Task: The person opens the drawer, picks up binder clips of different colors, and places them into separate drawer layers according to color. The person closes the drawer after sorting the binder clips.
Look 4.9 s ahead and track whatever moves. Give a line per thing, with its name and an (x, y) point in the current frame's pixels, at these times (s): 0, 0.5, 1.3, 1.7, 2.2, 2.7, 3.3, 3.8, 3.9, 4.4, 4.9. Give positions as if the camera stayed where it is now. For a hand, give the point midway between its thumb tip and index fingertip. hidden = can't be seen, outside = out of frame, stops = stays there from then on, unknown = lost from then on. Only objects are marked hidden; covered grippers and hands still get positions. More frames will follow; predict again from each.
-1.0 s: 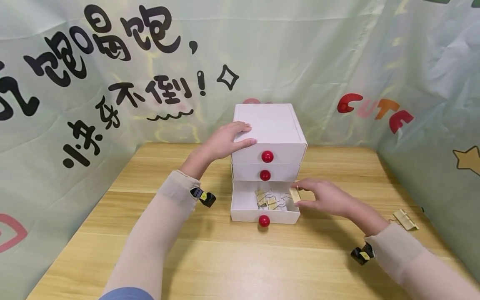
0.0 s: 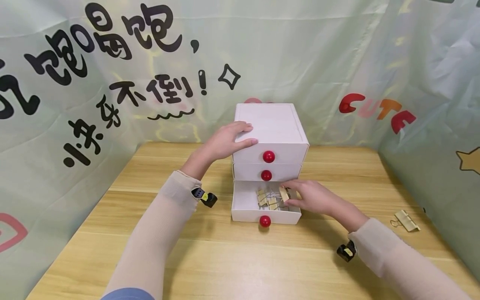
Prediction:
yellow binder clip: (407, 221) (407, 221) (407, 221) (407, 221) (407, 221) (407, 221) (407, 223) (407, 225) (407, 226) (396, 226) (379, 217)
right hand: (287, 195) (295, 194) (330, 196) (354, 202) (384, 209) (399, 222) (410, 221) (407, 223) (407, 225) (400, 227) (382, 218)

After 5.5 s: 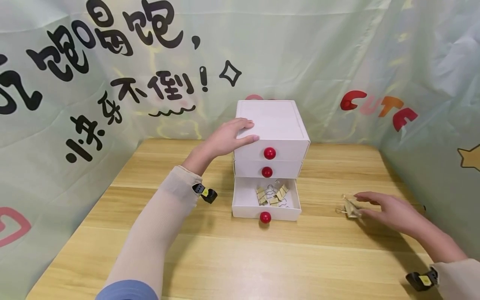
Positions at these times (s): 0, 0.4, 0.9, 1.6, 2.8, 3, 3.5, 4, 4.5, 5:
yellow binder clip: (352, 208) (340, 211) (336, 209) (311, 193) (282, 193) (281, 196) (276, 189) stops
right hand: (361, 205) (348, 207) (338, 209) (316, 195) (286, 191) (287, 190) (293, 195) (289, 212) (279, 231) (272, 227)

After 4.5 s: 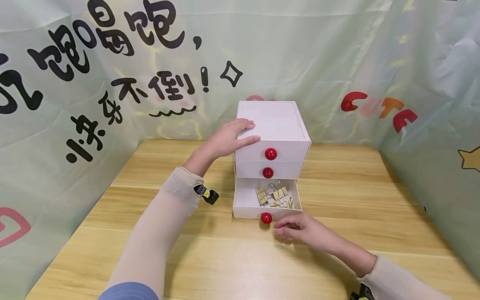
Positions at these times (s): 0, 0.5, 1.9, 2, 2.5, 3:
white drawer with red knob: (267, 202) (267, 201) (266, 193) (267, 192) (267, 187) (266, 183)
right hand: (281, 232) (273, 228) (268, 207) (269, 206) (269, 198) (268, 189)

